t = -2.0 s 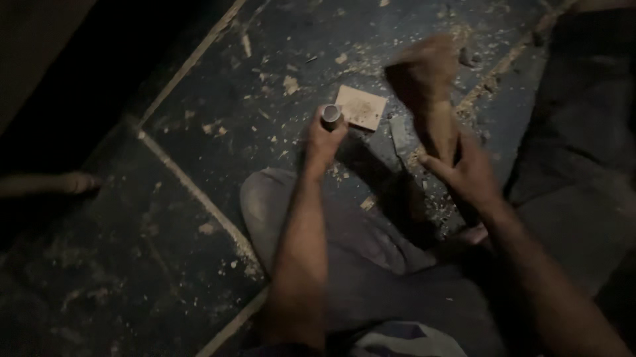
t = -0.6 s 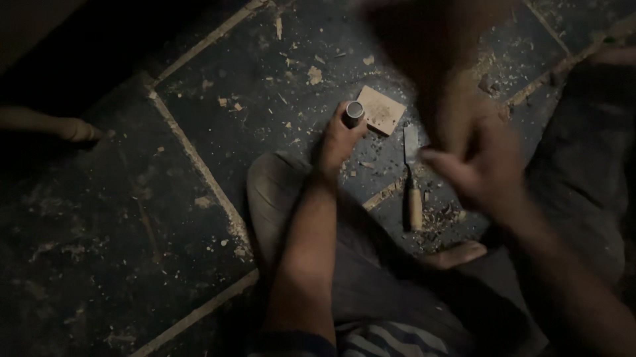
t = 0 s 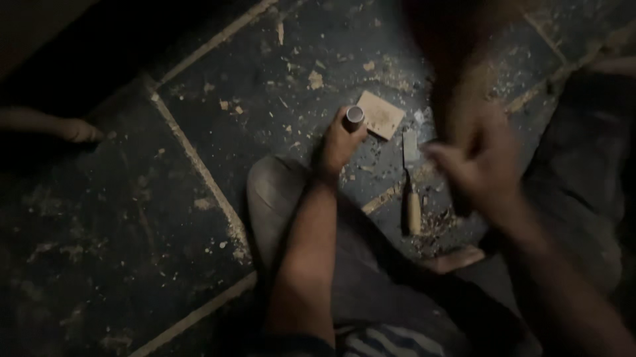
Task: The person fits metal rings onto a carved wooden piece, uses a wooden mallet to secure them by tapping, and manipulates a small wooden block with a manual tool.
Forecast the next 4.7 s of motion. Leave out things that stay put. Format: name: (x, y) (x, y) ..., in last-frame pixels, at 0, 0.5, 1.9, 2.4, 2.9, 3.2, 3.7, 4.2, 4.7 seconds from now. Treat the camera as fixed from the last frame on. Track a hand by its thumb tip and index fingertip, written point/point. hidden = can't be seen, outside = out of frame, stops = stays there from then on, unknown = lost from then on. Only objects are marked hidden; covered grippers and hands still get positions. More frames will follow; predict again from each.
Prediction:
wooden mallet: (459, 74) (392, 120) (442, 74) (388, 112) (382, 125) (535, 105) (447, 69) (389, 110) (390, 122)
right hand: (425, 147)/(457, 127) (396, 170)/(416, 152) (417, 144)/(450, 124) (391, 168)/(413, 149) (388, 176)/(410, 161) (458, 153)/(458, 133) (422, 138)/(445, 124) (387, 163)/(413, 149) (389, 170)/(406, 167)

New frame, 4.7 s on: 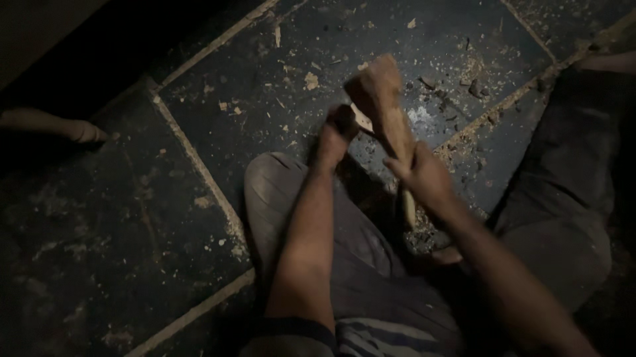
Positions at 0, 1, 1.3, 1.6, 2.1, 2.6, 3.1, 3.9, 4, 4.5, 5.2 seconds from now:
wooden mallet: (389, 117) (545, 129) (393, 103) (547, 122) (534, 105) (444, 141) (469, 152) stops
carved tapered wooden piece: (345, 118) (344, 120) (344, 120) (344, 119) (343, 121) (337, 120) (388, 154) (417, 191) (418, 190) (409, 167) (408, 164)
small metal ring: hidden hidden hidden hidden hidden hidden (419, 177) (426, 191) (428, 190) (441, 184) (448, 179)
left hand: (359, 123)/(348, 106) (357, 123)/(346, 108) (354, 125)/(345, 112) (358, 125)/(346, 109) (355, 127)/(342, 111) (353, 127)/(337, 119) (379, 139)/(387, 134) (406, 171)/(417, 196) (409, 172)/(421, 204) (393, 151)/(381, 150) (396, 148)/(377, 130)
right hand: (388, 164)/(404, 162) (436, 143)/(429, 133) (391, 157)/(413, 138) (418, 155)/(425, 126) (423, 147)/(421, 146) (426, 177)/(449, 172) (417, 198)/(432, 170) (427, 193)/(444, 179) (428, 192)/(444, 180) (438, 189)/(449, 172) (437, 190)/(441, 172)

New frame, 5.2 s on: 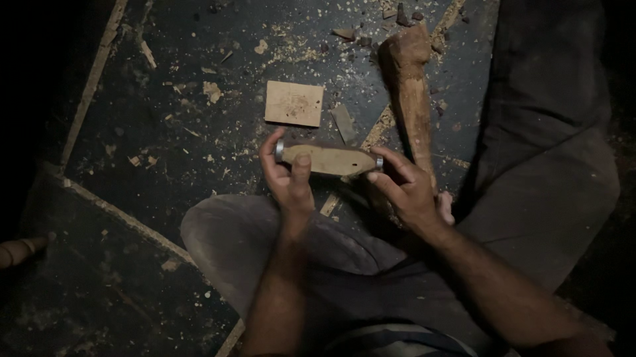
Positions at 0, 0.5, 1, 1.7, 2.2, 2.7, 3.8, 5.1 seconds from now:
carved tapered wooden piece: (329, 160) (330, 153) (330, 154) (333, 156) (360, 183) (365, 183) (299, 117) (301, 117)
chisel with wooden handle: (346, 129) (346, 129) (346, 129) (346, 129) (346, 129) (346, 129) (372, 140) (365, 146)
small metal ring: (380, 163) (382, 165) (382, 166) (384, 168) (372, 181) (376, 174) (334, 113) (335, 110)
left hand: (302, 155)/(280, 131) (294, 158)/(282, 128) (295, 158)/(289, 123) (286, 151)/(295, 118) (346, 158)/(353, 161) (355, 163)/(369, 182) (279, 114)/(274, 105) (283, 110)/(280, 105)
right hand: (372, 177)/(374, 150) (373, 179)/(376, 151) (374, 180)/(377, 152) (375, 183)/(379, 156) (366, 198)/(375, 169) (369, 189)/(382, 164) (370, 162)/(374, 139) (356, 170)/(363, 147)

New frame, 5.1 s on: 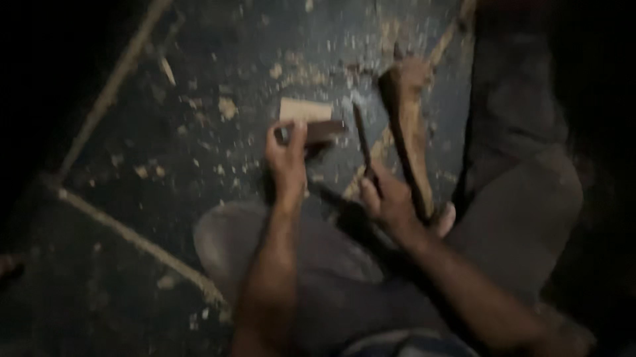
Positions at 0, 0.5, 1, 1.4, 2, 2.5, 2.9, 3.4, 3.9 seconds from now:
carved tapered wooden piece: (313, 132) (314, 138) (334, 152) (340, 158) (321, 137) (322, 149) (319, 146) stops
chisel with wooden handle: (368, 162) (369, 163) (387, 178) (390, 180) (372, 161) (361, 172) (381, 159) (369, 159) (369, 163)
small metal ring: (344, 126) (348, 133) (376, 160) (367, 146) (352, 123) (349, 137) (346, 131) stops
left hand: (298, 124)/(293, 122) (297, 132)/(291, 126) (313, 143)/(309, 133) (324, 152)/(322, 141) (302, 141)/(299, 136) (313, 149)/(307, 141) (307, 146)/(301, 138) stops
right hand: (363, 180)/(369, 159) (366, 178)/(372, 170) (382, 157)/(377, 157) (383, 157)/(385, 147) (372, 186)/(375, 170) (370, 172)/(372, 158) (375, 173)/(376, 163) (374, 190)/(375, 177) (373, 172)/(375, 162)

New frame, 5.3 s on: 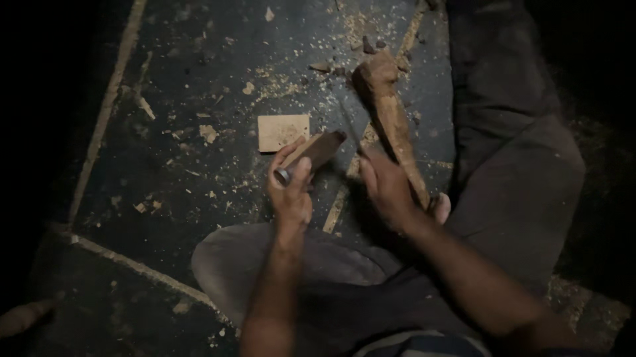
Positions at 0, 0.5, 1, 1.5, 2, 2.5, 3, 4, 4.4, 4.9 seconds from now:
carved tapered wooden piece: (312, 156) (309, 156) (304, 159) (317, 169) (299, 161) (291, 161) (290, 157) (289, 162) (299, 169) (309, 174)
chisel with wooden handle: (359, 149) (351, 166) (359, 162) (349, 142) (360, 158) (341, 177) (343, 176) (353, 170) (352, 149) (352, 149)
small metal ring: (341, 136) (330, 136) (343, 139) (362, 163) (341, 150) (322, 146) (319, 142) (328, 123) (331, 116) (331, 116)
left hand: (304, 161)/(294, 144) (301, 160)/(290, 146) (285, 176)/(278, 151) (296, 170)/(298, 149) (297, 162)/(283, 147) (294, 159)/(277, 149) (300, 156)/(282, 145) (286, 174)/(269, 153) (284, 177)/(281, 153) (280, 172)/(291, 149)
right hand: (365, 165)/(363, 150) (353, 177)/(353, 169) (361, 176)/(364, 173) (361, 166)/(353, 157) (359, 181)/(368, 156) (348, 183)/(346, 170) (347, 187)/(347, 177) (352, 180)/(357, 173) (345, 186)/(346, 159) (349, 190)/(347, 170)

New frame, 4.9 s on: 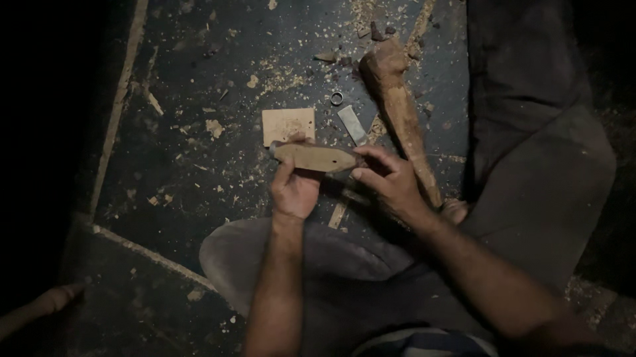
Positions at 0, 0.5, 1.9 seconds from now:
carved tapered wooden piece: (316, 158) (318, 158) (262, 96)
chisel with wooden handle: (355, 131) (355, 131) (314, 48)
left hand: (287, 157)/(298, 133) (287, 152)/(295, 125) (241, 55)/(242, 53)
right hand: (356, 174)/(356, 154) (352, 184)/(355, 160) (316, 24)/outside

